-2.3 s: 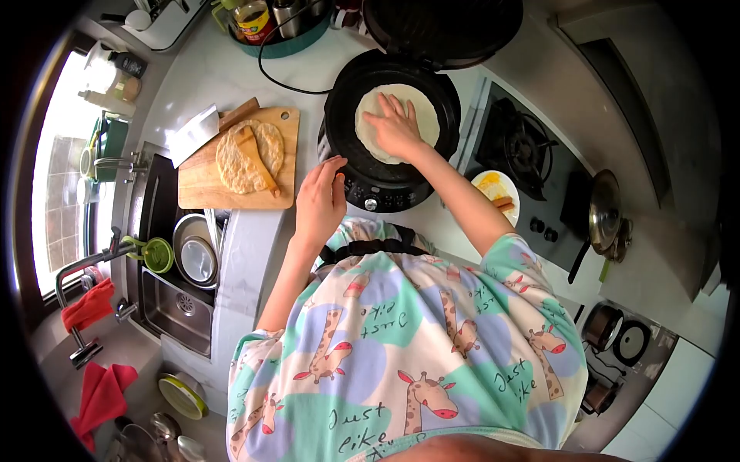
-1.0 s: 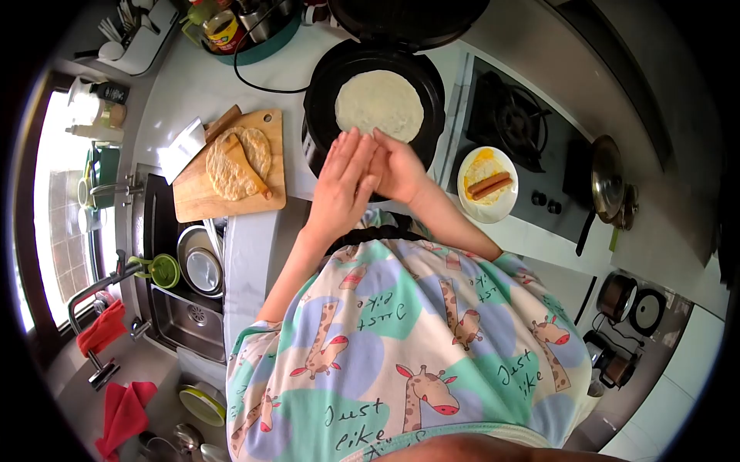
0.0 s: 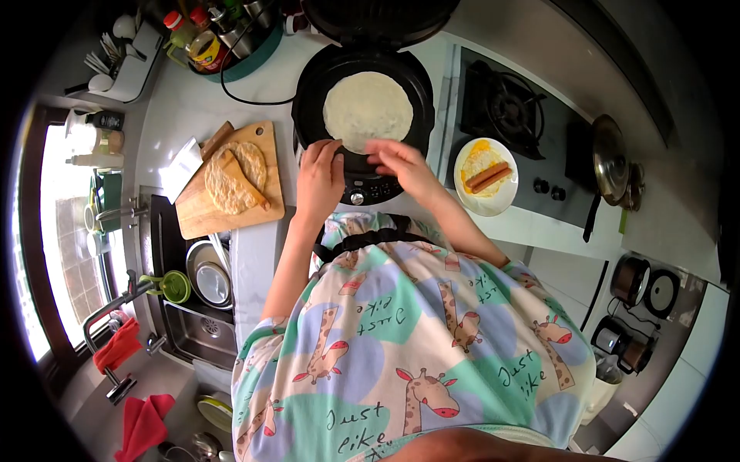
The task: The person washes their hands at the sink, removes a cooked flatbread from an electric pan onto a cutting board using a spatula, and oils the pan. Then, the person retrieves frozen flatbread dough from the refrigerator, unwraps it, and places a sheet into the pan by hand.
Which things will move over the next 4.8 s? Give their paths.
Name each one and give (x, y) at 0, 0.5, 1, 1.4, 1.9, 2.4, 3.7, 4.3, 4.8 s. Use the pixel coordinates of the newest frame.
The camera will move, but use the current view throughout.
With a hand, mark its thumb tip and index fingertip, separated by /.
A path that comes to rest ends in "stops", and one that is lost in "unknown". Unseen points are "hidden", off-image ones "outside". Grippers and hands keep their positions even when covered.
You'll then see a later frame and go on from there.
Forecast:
left hand: (337, 156)/(339, 142) (350, 127)/(356, 111) (344, 122)/(348, 105) (350, 138)/(357, 126) (305, 183)/(307, 169) (307, 183)/(309, 169) unknown
right hand: (382, 151)/(369, 144) (400, 114)/(396, 104) (396, 125)/(395, 116) (370, 105)/(357, 92) (355, 99)/(345, 89) (354, 94)/(342, 84) (348, 97)/(334, 88) (345, 109)/(330, 100) (346, 124)/(330, 116)

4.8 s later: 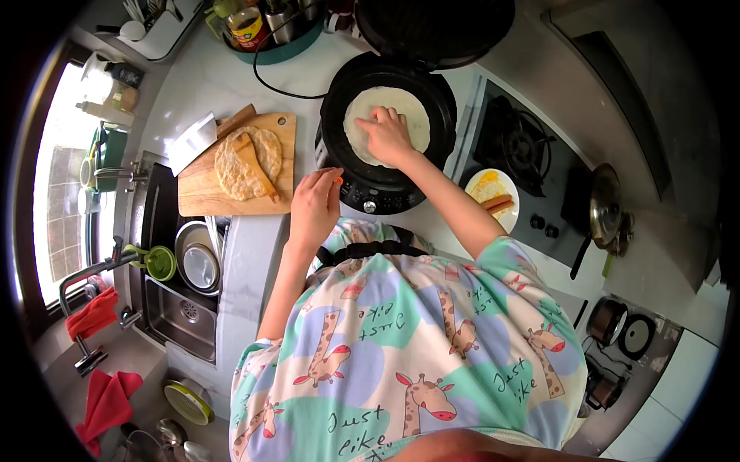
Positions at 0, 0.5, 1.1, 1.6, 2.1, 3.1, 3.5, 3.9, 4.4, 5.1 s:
right hand: (372, 132)/(358, 121) (377, 147)/(361, 135) (417, 143)/(412, 128) (409, 143)/(402, 119) (403, 137)/(395, 117) (404, 120)/(398, 101) (408, 113)/(402, 94) (390, 112)/(378, 93) (381, 113)/(369, 94) (376, 113)/(363, 96)

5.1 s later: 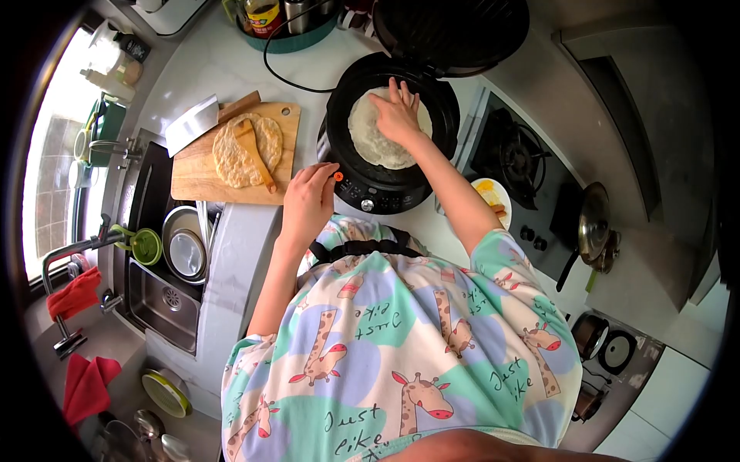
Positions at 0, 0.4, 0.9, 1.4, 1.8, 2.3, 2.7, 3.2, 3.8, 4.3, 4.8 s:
right hand: (382, 113)/(370, 95) (377, 120)/(364, 104) (373, 128)/(360, 114) (386, 123)/(377, 106) (385, 122)/(375, 103) (387, 117)/(377, 95) (395, 114)/(387, 91) (398, 113)/(391, 89) (416, 108)/(411, 89) (437, 117)/(436, 118) (410, 142)/(396, 127)

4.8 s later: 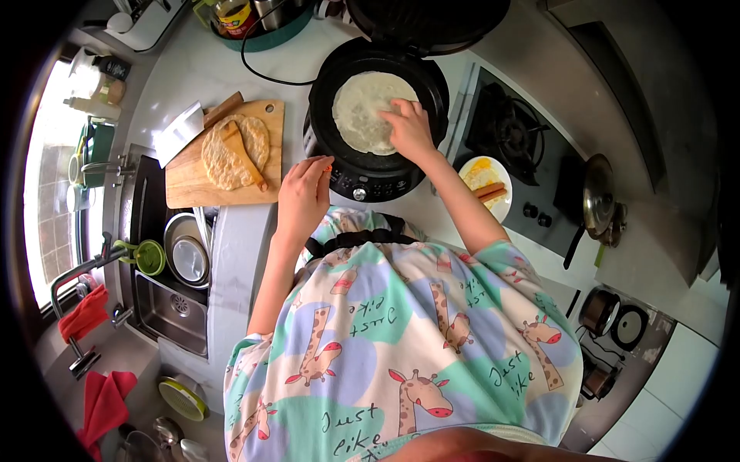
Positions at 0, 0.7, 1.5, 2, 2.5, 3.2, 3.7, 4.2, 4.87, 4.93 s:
right hand: (397, 126)/(382, 112) (394, 122)/(374, 107) (390, 118)/(368, 100) (384, 111)/(364, 92) (368, 112)/(351, 95) (365, 113)/(351, 99) (432, 100)/(414, 122) (344, 167)/(312, 181) (395, 122)/(380, 114) (394, 120)/(379, 112)

